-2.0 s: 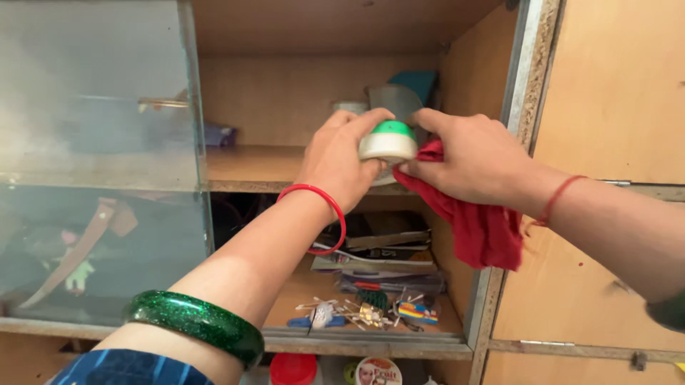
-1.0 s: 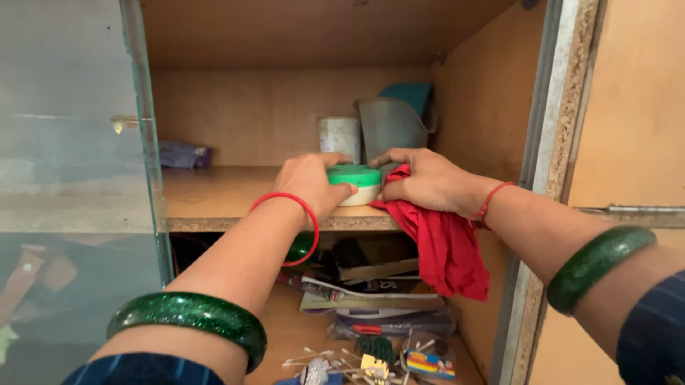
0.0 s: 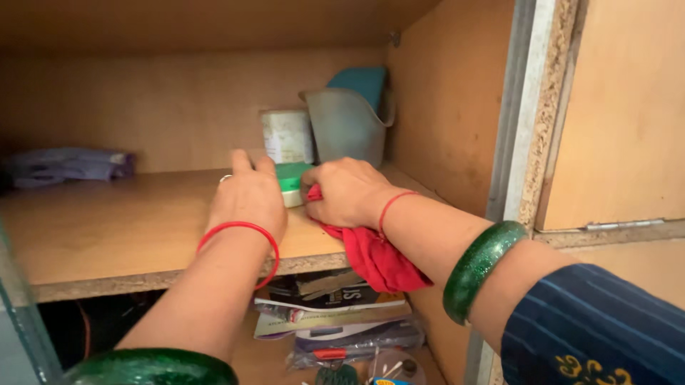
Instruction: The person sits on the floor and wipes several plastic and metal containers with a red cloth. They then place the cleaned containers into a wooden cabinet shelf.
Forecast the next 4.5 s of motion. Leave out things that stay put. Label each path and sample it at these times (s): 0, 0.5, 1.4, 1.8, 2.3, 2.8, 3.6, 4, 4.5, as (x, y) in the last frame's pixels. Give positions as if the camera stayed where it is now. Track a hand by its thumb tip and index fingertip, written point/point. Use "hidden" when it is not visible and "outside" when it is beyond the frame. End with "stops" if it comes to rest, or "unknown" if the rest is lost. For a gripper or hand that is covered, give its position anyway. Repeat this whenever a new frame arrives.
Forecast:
small white jar with green lid: (291, 184) (276, 169) (244, 162) (247, 162) (247, 162) (240, 161) (230, 161) stops
red cloth: (372, 255) (371, 240) (327, 221) (325, 221) (328, 221) (325, 221) (327, 227) (354, 269) (395, 364)
left hand: (263, 194)/(259, 169) (275, 176)/(280, 169) (265, 184)/(256, 160) (249, 179)/(235, 158) (252, 183)/(230, 156) (266, 181)/(245, 173) (249, 202)/(238, 196) (227, 237)/(230, 219) (261, 336)/(271, 251)
right hand: (312, 211)/(310, 199) (304, 197)/(314, 191) (296, 187)/(276, 180) (303, 187)/(272, 182) (300, 188)/(271, 184) (301, 187)/(270, 182) (284, 194)/(298, 165) (282, 229)/(283, 207) (339, 294)/(297, 260)

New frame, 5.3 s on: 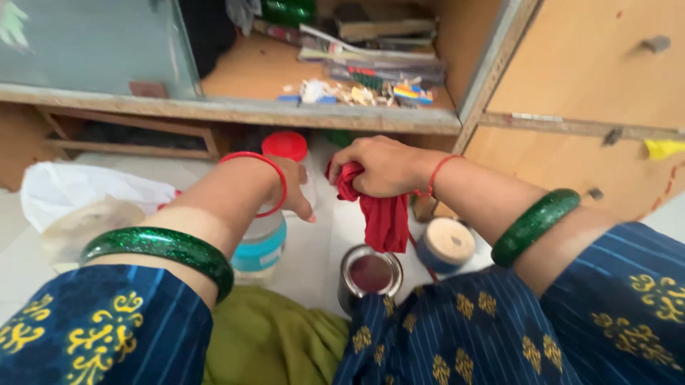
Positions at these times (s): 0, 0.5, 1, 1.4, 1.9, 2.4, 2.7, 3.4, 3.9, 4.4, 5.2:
red cloth: (380, 214) (395, 259) (405, 253) (401, 254) (413, 231) (405, 209) (395, 210) (321, 218) (309, 215) (322, 214) (332, 237)
turquoise jar with grey lid: (258, 246) (258, 246) (262, 244) (265, 243) (325, 241) (333, 236) (330, 239) hidden hidden (327, 246) (338, 232)
dark metal tin with silver lid: (369, 278) (369, 278) (369, 278) (370, 257) (382, 216) (375, 209) stops
left hand: (307, 223)/(300, 179) (321, 233)/(320, 206) (274, 261)/(271, 216) (278, 256)/(281, 199) (327, 248)/(341, 205) (339, 250)/(337, 199) (340, 254)/(319, 204) (339, 244)/(320, 209) (338, 246)/(334, 214) (351, 254)/(318, 215) (344, 254)/(316, 214)
right hand: (362, 183)/(336, 182) (373, 254)/(373, 239) (383, 240)/(384, 226) (377, 237)/(376, 220) (398, 204)/(403, 189) (380, 190)/(374, 167) (373, 191)/(378, 158) (314, 241)/(317, 224) (310, 235)/(299, 219) (324, 232)/(314, 218) (347, 252)/(338, 247)

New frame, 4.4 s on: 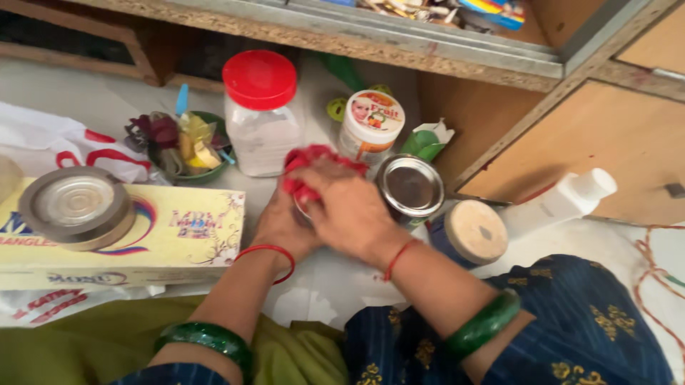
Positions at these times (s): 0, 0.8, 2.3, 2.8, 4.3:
red cloth: (310, 171) (323, 215) (331, 242) (324, 234) (338, 242)
turquoise jar with grey lid: (305, 209) (325, 190) (311, 190) (296, 191) (313, 190)
left hand: (342, 234)/(300, 167) (331, 230)/(297, 165) (327, 217)/(299, 167) (320, 214)/(281, 161) (336, 226)/(297, 159)
right hand: (310, 201)/(297, 176) (345, 241)/(331, 232) (332, 207)/(330, 193) (315, 165)/(306, 158) (341, 181)/(332, 170)

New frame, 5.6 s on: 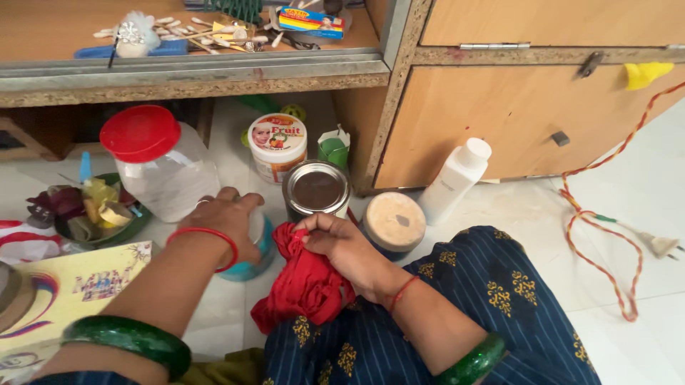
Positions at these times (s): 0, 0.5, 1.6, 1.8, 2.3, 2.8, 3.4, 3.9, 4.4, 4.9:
red cloth: (303, 282) (237, 249) (220, 262) (221, 267) (251, 252) (256, 247) (256, 270) (261, 268) (219, 229) (263, 244)
turquoise jar with grey lid: (248, 244) (197, 251) (213, 221) (212, 217) (219, 253) (223, 250) (224, 267) (231, 251) (234, 255) (238, 258)
left hand: (252, 262)/(259, 202) (191, 198)/(186, 199) (199, 206)/(186, 199) (199, 202)/(187, 198) (206, 203)/(193, 198) (206, 202)/(195, 195) (223, 200)/(194, 197) (200, 208)/(187, 214) (207, 197)/(204, 213) (210, 199)/(207, 209)
right hand: (307, 243)/(298, 236) (250, 194)/(259, 188) (224, 227)/(232, 210) (223, 222)/(229, 212) (216, 189)/(206, 197) (214, 192)/(204, 199) (236, 216)/(246, 210) (237, 224)/(250, 198) (209, 236)/(219, 201) (217, 185)/(217, 188)

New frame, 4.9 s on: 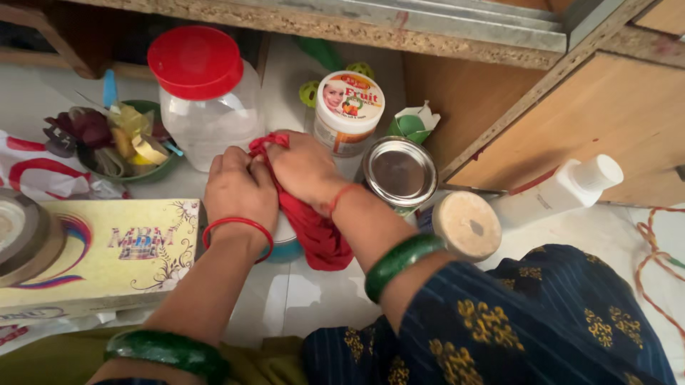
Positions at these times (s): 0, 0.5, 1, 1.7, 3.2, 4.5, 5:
red cloth: (310, 225) (290, 234) (291, 228) (312, 216) (322, 224) (311, 236) (284, 265)
turquoise jar with grey lid: (278, 235) (267, 209) (269, 202) (282, 226) (288, 235) (285, 225) (289, 206)
left hand: (259, 158)/(251, 168) (259, 156)/(248, 166) (251, 150)/(245, 161) (247, 144)/(243, 163) (269, 165)/(268, 158) (280, 175)/(267, 169) (276, 171)/(268, 179)
right hand: (270, 142)/(266, 145) (287, 182)/(303, 165) (298, 170)/(298, 167) (261, 150)/(259, 161) (272, 146)/(279, 179) (309, 165)/(315, 167) (305, 219)/(308, 211)

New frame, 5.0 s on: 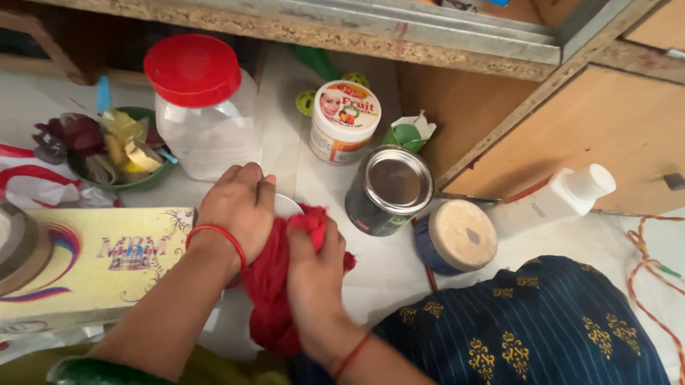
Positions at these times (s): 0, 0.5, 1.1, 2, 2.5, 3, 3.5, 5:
red cloth: (274, 276) (307, 220) (312, 278) (310, 247) (286, 263) (304, 276) (288, 224) (281, 244)
turquoise jar with grey lid: (280, 214) (277, 247) (273, 263) (282, 219) (282, 209) (284, 217) (265, 221) (254, 225)
left hand: (268, 178)/(259, 186) (273, 161)/(244, 167) (301, 206)/(280, 189) (267, 189)/(263, 184) (249, 190)/(255, 187) (255, 191)/(248, 186) (288, 257)/(254, 190) (285, 273)/(242, 213)
right hand: (296, 230)/(299, 220) (258, 150)/(241, 169) (333, 233)/(316, 228) (340, 199)/(321, 177) (325, 226)/(325, 190) (339, 233)/(324, 221) (289, 255)/(288, 196) (279, 203)/(288, 173)

